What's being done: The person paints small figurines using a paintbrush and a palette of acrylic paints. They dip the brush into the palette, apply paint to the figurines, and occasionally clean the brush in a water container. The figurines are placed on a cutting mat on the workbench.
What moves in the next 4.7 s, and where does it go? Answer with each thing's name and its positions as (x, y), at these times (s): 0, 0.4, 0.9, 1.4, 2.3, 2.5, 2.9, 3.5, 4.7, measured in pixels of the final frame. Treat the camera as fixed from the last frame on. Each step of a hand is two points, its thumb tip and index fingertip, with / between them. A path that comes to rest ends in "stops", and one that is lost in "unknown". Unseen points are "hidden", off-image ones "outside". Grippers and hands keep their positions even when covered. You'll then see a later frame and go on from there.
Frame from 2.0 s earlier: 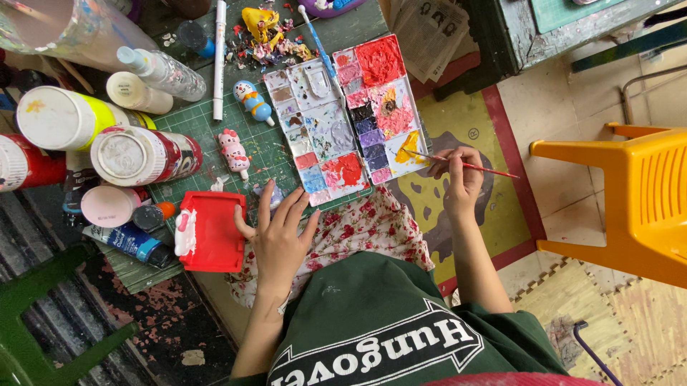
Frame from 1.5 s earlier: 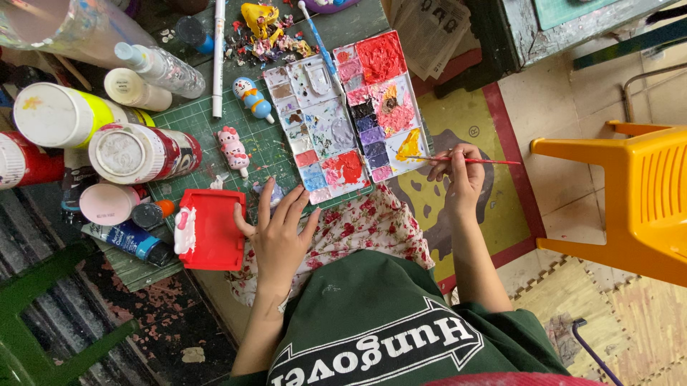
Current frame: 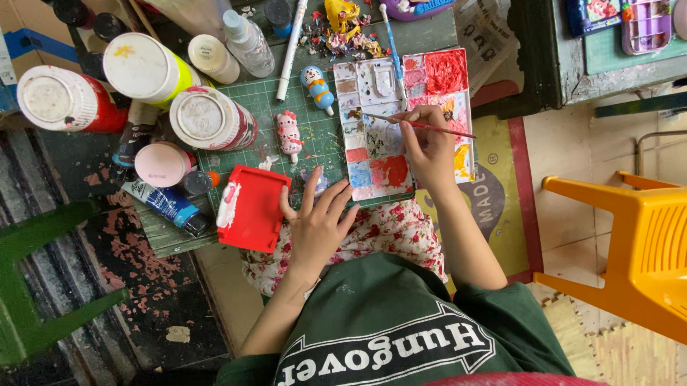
red-handled paintbrush: (416, 124) (415, 134) (506, 189) (496, 188) (499, 196) (490, 200) (498, 197) (491, 209) (418, 118)
right hand: (404, 123)/(409, 120) (405, 134)/(410, 130) (500, 178)/(504, 180) (491, 180)/(486, 176) (491, 185)/(486, 183) (483, 191)/(478, 189) (493, 188)/(487, 188) (482, 199)/(478, 197) (405, 111)/(410, 110)

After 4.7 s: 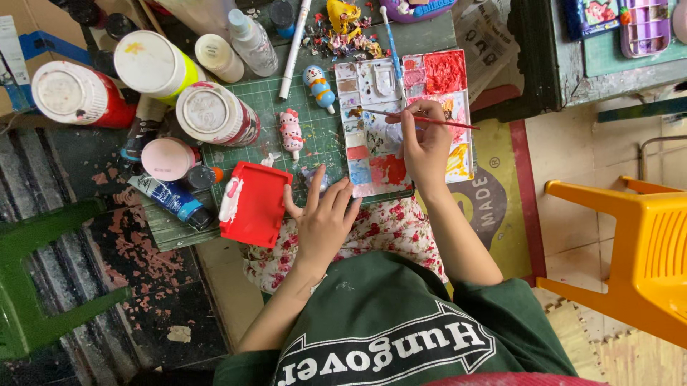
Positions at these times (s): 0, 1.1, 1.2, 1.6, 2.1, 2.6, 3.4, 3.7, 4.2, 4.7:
red-handled paintbrush: (419, 119) (410, 132) (419, 136) (544, 147) (491, 140) (403, 69) (503, 110) (544, 173) (498, 174) (457, 164)
small white paint bottle: (221, 60) (221, 60) (221, 60) (221, 60) (221, 60) (221, 60) (221, 60) (213, 62) (198, 65) (177, 69)
white bottle cap: (213, 50) (213, 50) (213, 50) (213, 50) (213, 50) (213, 50) (213, 50) (210, 62) (204, 85) (197, 112)
left hand: (357, 198)/(349, 189) (356, 197)/(348, 188) (355, 197)/(348, 188) (354, 200)/(343, 188) (274, 170)/(278, 154) (230, 198)/(215, 201) (246, 74)/(225, 53) (241, 45)/(235, 39) (216, 41)/(211, 41) (219, 94)/(151, 63)
right hand: (406, 112)/(410, 111) (400, 130)/(401, 128) (412, 134)/(412, 131) (538, 137)/(541, 142) (473, 110)/(466, 104) (384, 47)/(393, 33) (474, 106)/(481, 109) (524, 162)/(529, 162) (472, 169)/(482, 172) (431, 160)/(439, 161)

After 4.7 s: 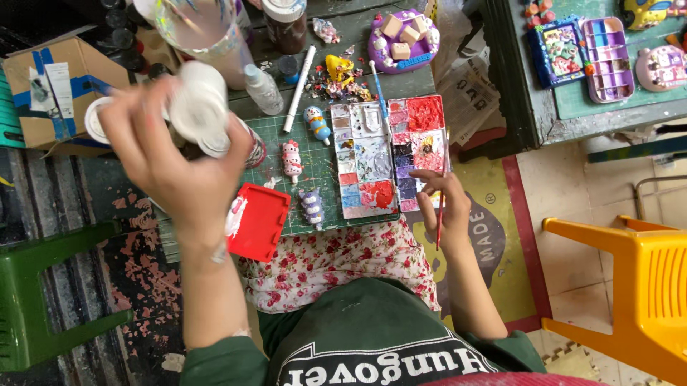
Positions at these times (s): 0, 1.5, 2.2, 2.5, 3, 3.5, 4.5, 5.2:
red-handled paintbrush: (442, 193) (408, 187) (369, 65) (395, 89) (482, 110) (467, 186) (402, 206) (454, 195)
blue paintbrush with white end: (380, 96) (380, 96) (381, 83) (381, 79) (450, 110) (402, 198) (352, 207) (393, 195)
small white paint bottle: (201, 105) (348, 202) (321, 173) (321, 183) (314, 186) (321, 187) (315, 187) (300, 186)
white bottle cap: (213, 137) (373, 192) (333, 71) (327, 69) stops
left hand: (232, 126)/(182, 100) (345, 178)/(365, 208) (338, 187)/(320, 154) (335, 194)/(314, 166) (329, 197)/(306, 170) (330, 200)/(312, 174) (325, 202)/(306, 175) (311, 199)/(290, 175)
right hand: (419, 189)/(426, 190) (380, 211)/(388, 189) (347, 85)/(358, 55) (381, 88)/(396, 75) (437, 113)/(464, 103) (418, 194)/(444, 187) (361, 220)/(369, 212) (421, 195)/(429, 192)

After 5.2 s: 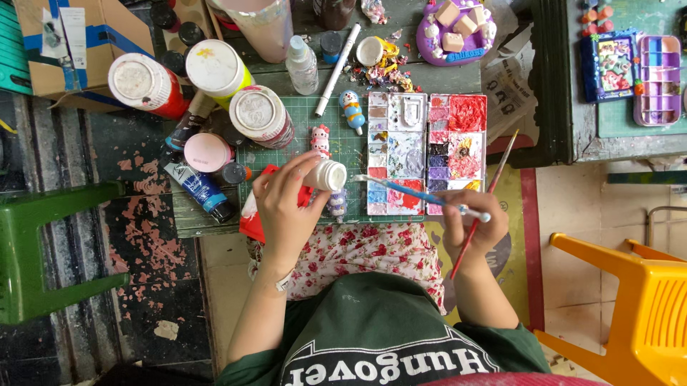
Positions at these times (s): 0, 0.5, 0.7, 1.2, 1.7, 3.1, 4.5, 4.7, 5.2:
red-handled paintbrush: (484, 204) (483, 186) (477, 176) (455, 163) (452, 162) (441, 218) (439, 183) (438, 182) (418, 187)
blue paintbrush with white end: (424, 196) (434, 165) (431, 159) (417, 153) (417, 150) (391, 214) (405, 167) (402, 167) (389, 179)
small white paint bottle: (324, 174) (311, 173) (306, 161) (314, 169) (313, 171) (337, 178) (326, 177) stops
left hand: (331, 188)/(314, 161) (333, 179)/(297, 154) (328, 172)/(297, 145) (337, 181)/(309, 154) (336, 184)/(307, 155) (340, 190)/(336, 164) (331, 188)/(318, 162) stops
right hand: (449, 199)/(457, 196) (453, 174)/(461, 173) (445, 167)/(455, 163) (423, 156)/(434, 152) (425, 152)/(433, 149) (398, 217)/(413, 216) (413, 174)/(421, 172) (409, 177)/(417, 175) (391, 196)/(402, 198)

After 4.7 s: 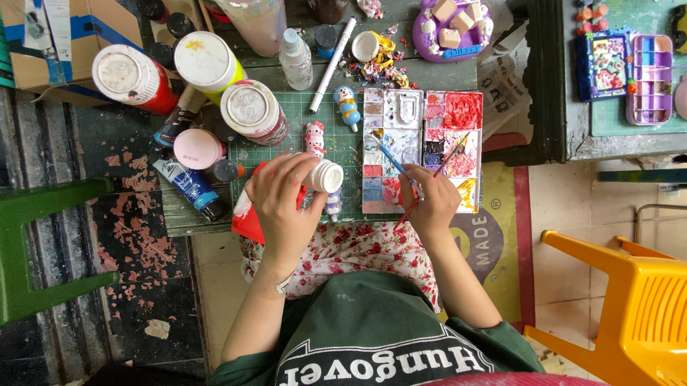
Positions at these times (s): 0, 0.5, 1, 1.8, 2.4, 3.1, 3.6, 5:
red-handled paintbrush: (433, 180) (413, 185) (436, 196) (476, 215) (481, 213) (473, 233) (474, 228) (438, 234)
blue paintbrush with white end: (397, 164) (384, 176) (403, 173) (435, 208) (435, 202) (415, 218) (416, 215) (382, 220)
small white paint bottle: (322, 176) (321, 176) (321, 174) (334, 180) (338, 184) (338, 182) stops
left hand: (326, 187)/(313, 160) (327, 186)/(312, 160) (326, 186)/(311, 160) (337, 192)/(328, 163) (340, 196)/(335, 166) (337, 196)/(339, 168) (333, 194)/(340, 166) (324, 195)/(325, 165)
right hand: (404, 174)/(412, 173) (386, 193)/(397, 195) (412, 194)/(422, 199) (474, 195)/(464, 203) (479, 189)/(467, 197) (441, 237)/(454, 228) (444, 230)/(454, 224) (398, 235)/(405, 234)

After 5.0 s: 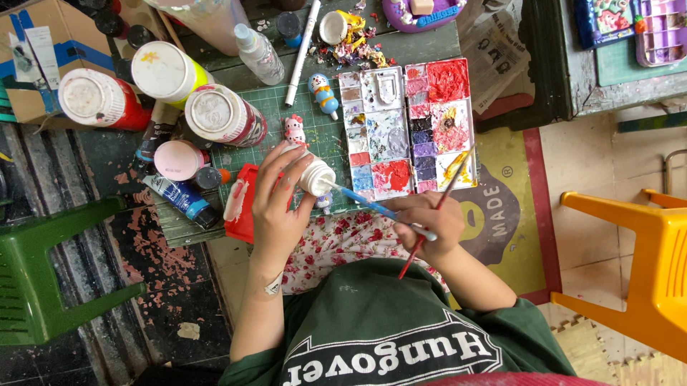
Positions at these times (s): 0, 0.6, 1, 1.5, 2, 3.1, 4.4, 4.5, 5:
red-handled paintbrush: (435, 214) (464, 192) (476, 171) (487, 159) (514, 161) (470, 177) (385, 185) stops
blue paintbrush with white end: (376, 207) (405, 190) (433, 157) (434, 145) (460, 144) (380, 123) (317, 159) (313, 159) (305, 158)
small white paint bottle: (313, 176) (316, 177) (308, 178) (323, 105) (388, 35) (400, 38) stops
left hand: (316, 188)/(310, 158) (320, 188)/(312, 160) (318, 184)/(300, 159) (340, 122)/(317, 85) (397, 52)/(384, 19) (357, 134)/(355, 122) (328, 157)/(320, 149) (326, 157)/(318, 149) (317, 157)/(309, 150)
right hand: (393, 220)/(401, 218) (448, 186)/(446, 187) (463, 156)/(461, 160) (455, 152)/(466, 151) (483, 149)/(491, 151) (455, 140)/(447, 116) (379, 179)/(374, 172) (379, 179)/(375, 173) (381, 177)/(380, 172)

